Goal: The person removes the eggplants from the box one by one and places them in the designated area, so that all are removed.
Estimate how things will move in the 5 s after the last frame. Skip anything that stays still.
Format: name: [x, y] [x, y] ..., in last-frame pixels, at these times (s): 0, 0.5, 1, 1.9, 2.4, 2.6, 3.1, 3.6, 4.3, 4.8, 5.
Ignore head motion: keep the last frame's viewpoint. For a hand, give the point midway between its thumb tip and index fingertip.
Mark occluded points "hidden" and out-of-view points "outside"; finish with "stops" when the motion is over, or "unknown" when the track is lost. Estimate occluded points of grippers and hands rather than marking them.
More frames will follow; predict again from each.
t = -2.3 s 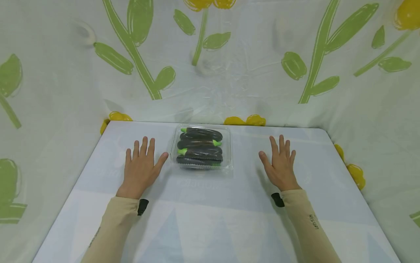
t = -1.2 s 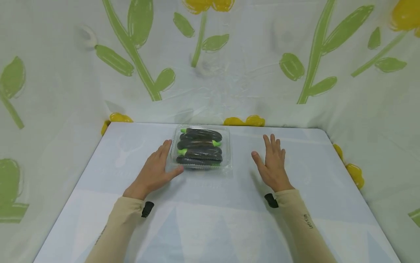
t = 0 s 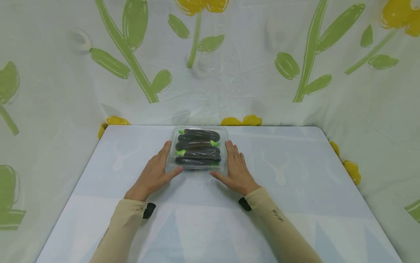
clear plastic clamshell box lid: [198, 146] [199, 146] [200, 145] [200, 143] [200, 143] [199, 143] [200, 142] [199, 138] [200, 122] [201, 112] [202, 109]
left hand: [174, 155] [174, 154] [175, 152] [174, 151] [175, 151] [175, 152] [174, 151] [173, 143] [171, 123] [171, 116] [171, 111]
right hand: [218, 157] [218, 156] [217, 156] [217, 156] [218, 158] [219, 157] [219, 156] [221, 147] [229, 128] [232, 118] [231, 112]

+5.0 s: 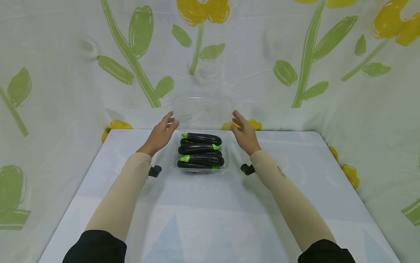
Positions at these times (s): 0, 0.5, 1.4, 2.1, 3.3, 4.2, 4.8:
left hand: [174, 116] [175, 114] [170, 120] [164, 138] [177, 161] stops
right hand: [232, 117] [229, 114] [237, 117] [238, 130] [228, 141] [205, 156] [204, 160]

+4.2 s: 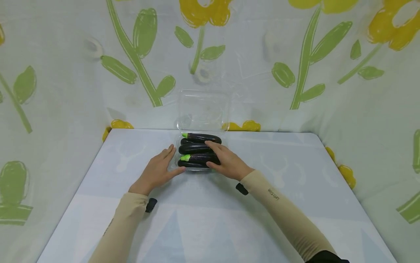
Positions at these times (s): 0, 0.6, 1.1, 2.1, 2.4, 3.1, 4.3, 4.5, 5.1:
dark purple eggplant: [202, 159] [202, 159] [203, 157] [203, 157] [203, 157] [206, 152] [224, 143] [228, 141] [239, 135]
right hand: [204, 153] [203, 158] [204, 159] [204, 159] [205, 159] [209, 153] [228, 144] [231, 143] [241, 137]

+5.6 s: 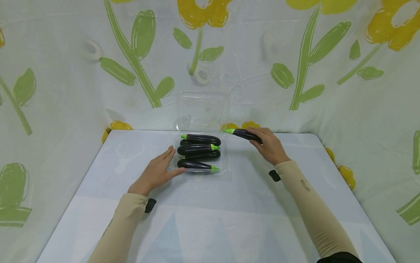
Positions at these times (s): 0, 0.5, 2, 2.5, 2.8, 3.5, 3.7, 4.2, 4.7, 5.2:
dark purple eggplant: [244, 134] [252, 134] [258, 144] [257, 144] [257, 145] [256, 148] stops
right hand: [248, 136] [253, 136] [259, 146] [258, 147] [258, 146] [258, 146] [257, 145] [255, 143] [248, 139] [240, 135]

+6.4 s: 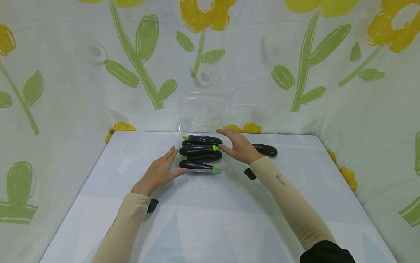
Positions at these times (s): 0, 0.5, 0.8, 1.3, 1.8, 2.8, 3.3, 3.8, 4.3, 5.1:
right hand: [216, 139] [204, 142] [199, 144] [194, 146] [191, 149] [192, 152] stops

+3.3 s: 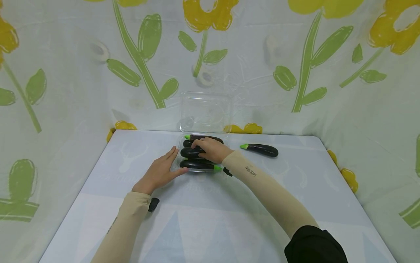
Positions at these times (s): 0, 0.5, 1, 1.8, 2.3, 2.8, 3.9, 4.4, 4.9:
dark purple eggplant: [199, 152] [199, 152] [199, 153] [199, 152] [202, 147] [214, 146] [238, 142] [249, 144] [255, 146]
right hand: [194, 153] [193, 152] [193, 152] [194, 152] [199, 146] [208, 145] [235, 144] [246, 145] [253, 146]

